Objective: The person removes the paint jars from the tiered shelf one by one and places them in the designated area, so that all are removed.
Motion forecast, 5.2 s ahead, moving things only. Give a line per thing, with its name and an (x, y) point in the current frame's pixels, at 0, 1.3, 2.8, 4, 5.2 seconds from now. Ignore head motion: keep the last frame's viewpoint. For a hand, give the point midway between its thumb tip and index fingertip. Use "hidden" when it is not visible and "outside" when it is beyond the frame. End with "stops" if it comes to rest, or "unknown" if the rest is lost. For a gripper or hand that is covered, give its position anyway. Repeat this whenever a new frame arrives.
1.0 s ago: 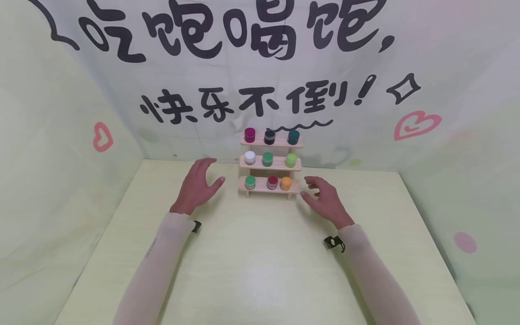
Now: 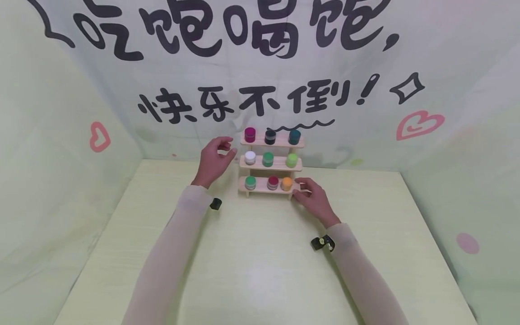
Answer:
magenta paint jar: (250, 135) (248, 135) (225, 167) (223, 180) (224, 181)
left hand: (234, 144) (249, 134) (227, 168) (223, 180) (230, 156)

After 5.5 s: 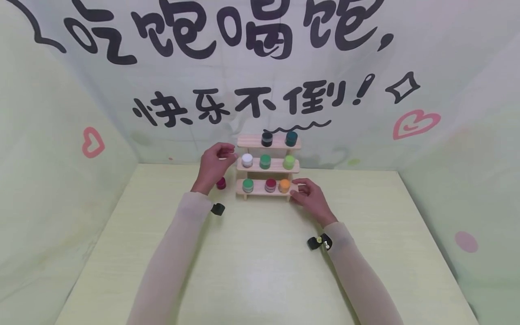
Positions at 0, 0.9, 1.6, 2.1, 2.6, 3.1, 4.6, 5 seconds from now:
black paint jar: (266, 139) (266, 139) (266, 138) (258, 141) (239, 154) (219, 169) (201, 183) (202, 182)
left hand: (235, 151) (262, 137) (269, 137) (260, 141) (240, 153) (221, 167) (201, 183) (202, 183)

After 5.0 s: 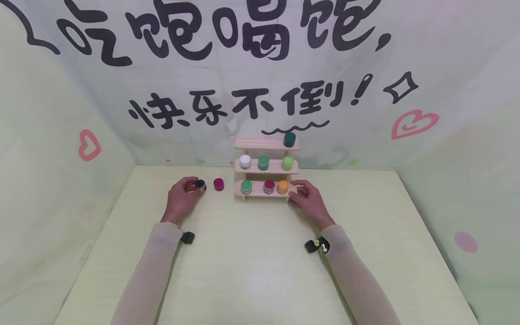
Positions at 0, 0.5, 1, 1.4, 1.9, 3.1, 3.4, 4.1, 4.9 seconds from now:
left hand: (200, 184) (199, 179) (207, 172) (220, 163) (239, 153) (265, 140) (278, 139) (291, 138) (287, 141)

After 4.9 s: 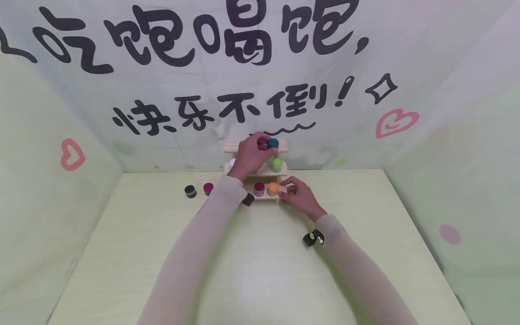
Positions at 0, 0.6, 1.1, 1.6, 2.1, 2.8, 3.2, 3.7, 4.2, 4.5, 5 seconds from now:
dark teal paint jar: (273, 144) (257, 153) (232, 164) (210, 175) (189, 182) (170, 191) stops
left hand: (275, 144) (258, 153) (234, 163) (210, 174) (189, 181) (169, 190) (169, 193) (167, 192) (164, 187) (173, 182) (196, 176)

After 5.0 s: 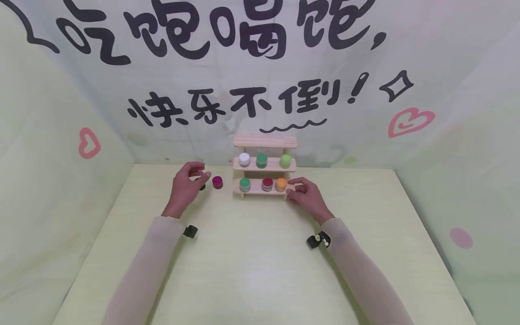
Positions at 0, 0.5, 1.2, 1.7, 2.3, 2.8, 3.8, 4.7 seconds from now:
white paint jar: (245, 159) (245, 159) (244, 159) (243, 159) (229, 166) (219, 178) (216, 195) (215, 197)
left hand: (206, 169) (225, 163) (243, 159) (244, 159) (230, 166) (220, 179) (217, 197) (215, 198)

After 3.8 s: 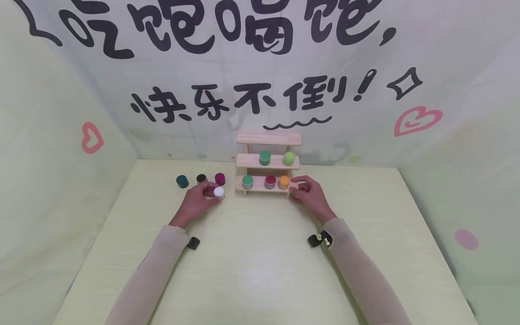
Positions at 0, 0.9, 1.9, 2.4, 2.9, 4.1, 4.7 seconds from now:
left hand: (220, 194) (218, 195) (230, 171) (244, 162) (257, 158) (267, 158) (263, 160)

